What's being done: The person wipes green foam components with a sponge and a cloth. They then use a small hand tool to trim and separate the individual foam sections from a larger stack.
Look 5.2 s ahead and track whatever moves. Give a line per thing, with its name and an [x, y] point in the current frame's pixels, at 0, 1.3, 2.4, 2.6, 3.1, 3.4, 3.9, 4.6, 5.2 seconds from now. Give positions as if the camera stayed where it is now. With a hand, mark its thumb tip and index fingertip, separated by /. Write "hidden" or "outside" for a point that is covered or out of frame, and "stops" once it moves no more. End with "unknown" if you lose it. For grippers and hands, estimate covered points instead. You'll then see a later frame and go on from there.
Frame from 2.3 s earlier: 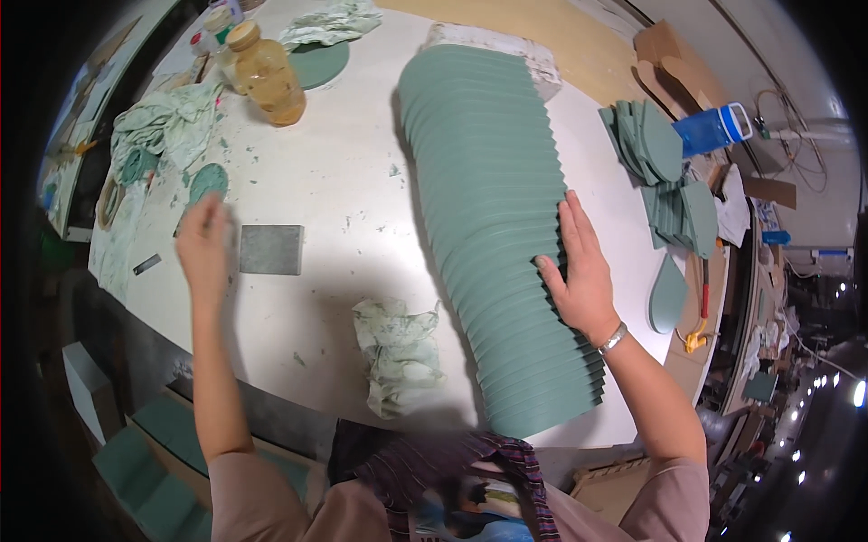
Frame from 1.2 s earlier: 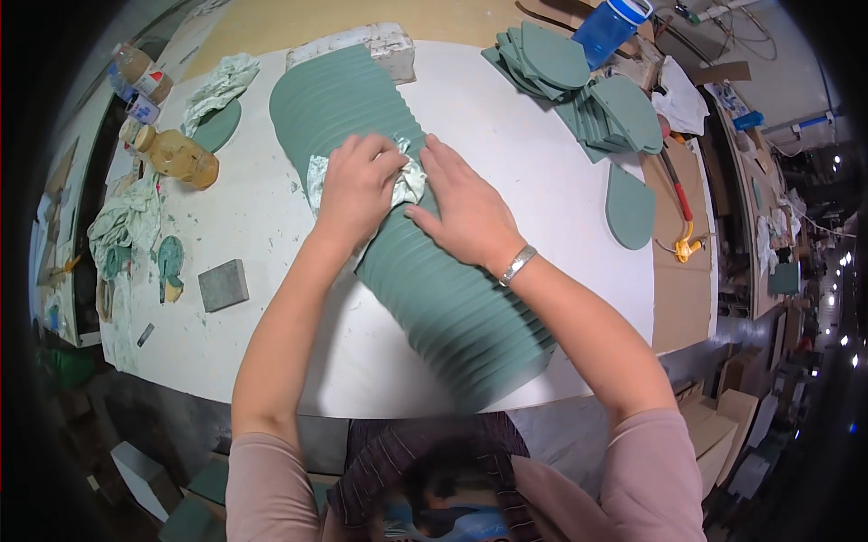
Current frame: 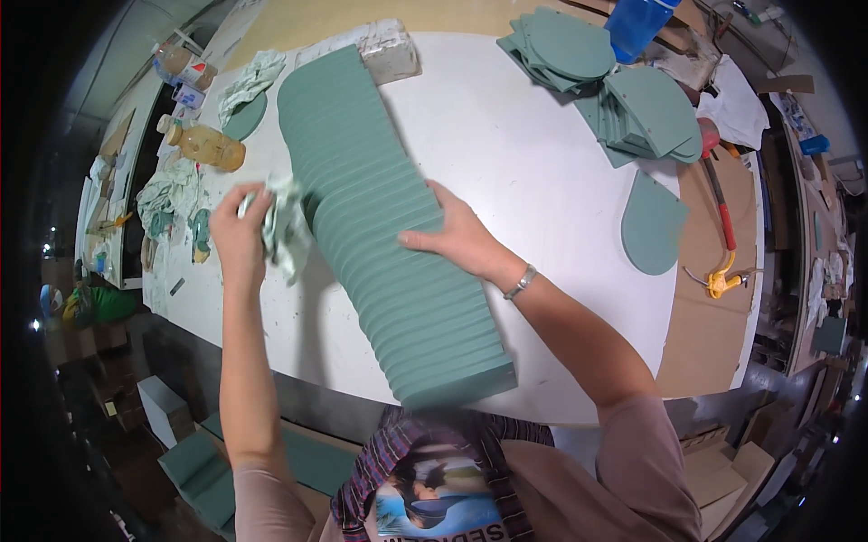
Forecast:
crumpled pale green-stained cloth: [283, 225] [307, 206] [296, 255] stops
flat dark metal blade: [176, 286] [176, 286] [176, 286] [176, 286] [183, 296] [190, 301] [221, 229] [339, 200] [367, 189]
left hand: [276, 194]/[277, 187] [342, 202]/[346, 194] [304, 207]/[299, 196] [218, 273]/[216, 268] [182, 302]/[178, 291] [189, 308]/[185, 308] [222, 234]/[224, 229] [333, 211]/[344, 199] [357, 192]/[367, 182]
right hand: [403, 235]/[431, 179] [399, 233]/[419, 184] [415, 231]/[425, 189] [414, 232]/[427, 189] [424, 234]/[434, 194] [419, 234]/[432, 191] [413, 235]/[428, 190] [406, 238]/[422, 191] [402, 238]/[416, 189]

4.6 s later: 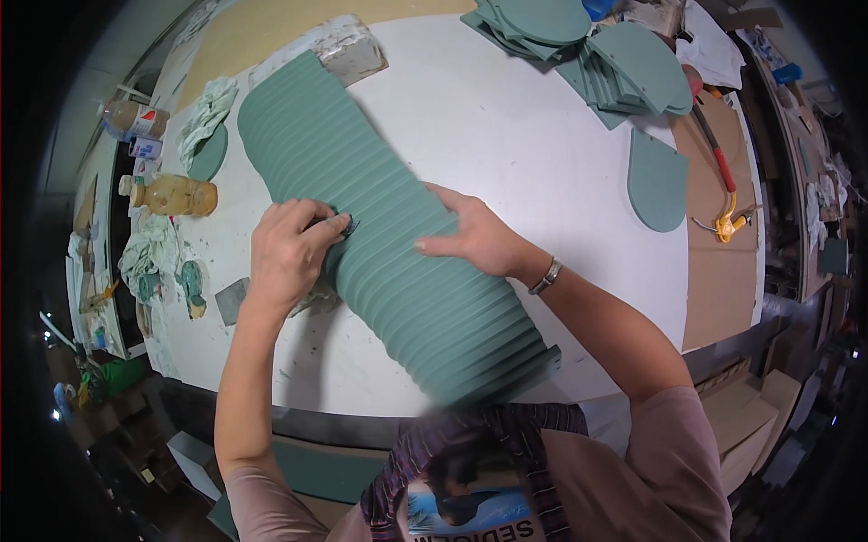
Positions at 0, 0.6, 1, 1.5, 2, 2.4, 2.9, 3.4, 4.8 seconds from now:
flat dark metal blade: [339, 224] [368, 205] [384, 195] [330, 218] [345, 206] [369, 168] [353, 176] [371, 163] [295, 249]
left hand: [332, 234]/[342, 219] [355, 208]/[363, 196] [363, 202]/[376, 188] [314, 231]/[326, 214] [328, 215]/[342, 201] [349, 180]/[369, 165] [334, 192]/[345, 177] [350, 178]/[368, 163] [304, 245]/[295, 225]
right hand: [419, 247]/[422, 191] [414, 248]/[416, 190] [412, 249]/[415, 189] [416, 247]/[421, 189] [417, 248]/[422, 188] [413, 250]/[414, 190] [411, 250]/[415, 188] [412, 251]/[416, 189] [393, 211]/[406, 149]

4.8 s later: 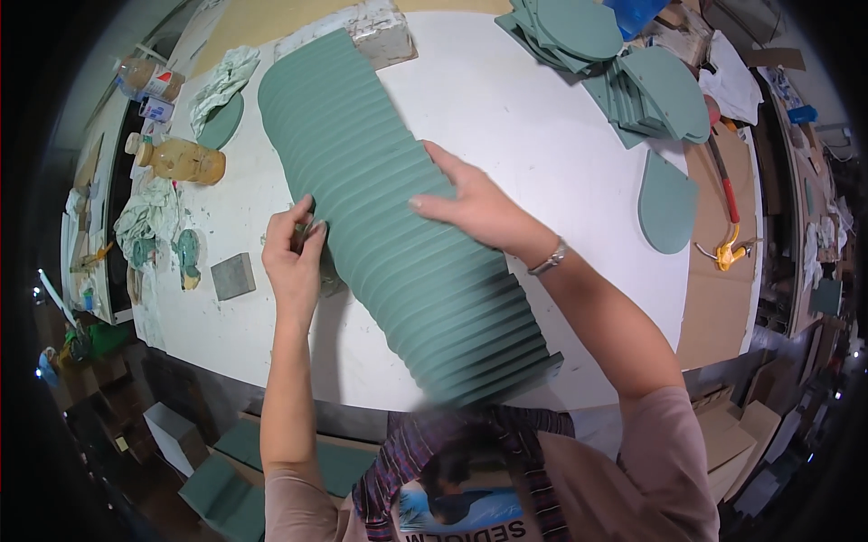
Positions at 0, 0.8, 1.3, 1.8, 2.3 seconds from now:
flat dark metal blade: [306, 228] [277, 318] stops
small green-coated scraper tool: [180, 270] [180, 270] [180, 270] [175, 274] [305, 182]
left hand: [313, 226]/[307, 204] [202, 301]/[197, 295] [189, 287]/[184, 278] [182, 284]/[182, 286] [308, 177]/[304, 182]
right hand: [413, 202]/[429, 142] [425, 207]/[430, 146] [432, 205]/[443, 146] [427, 211]/[434, 150] [421, 208]/[430, 146]

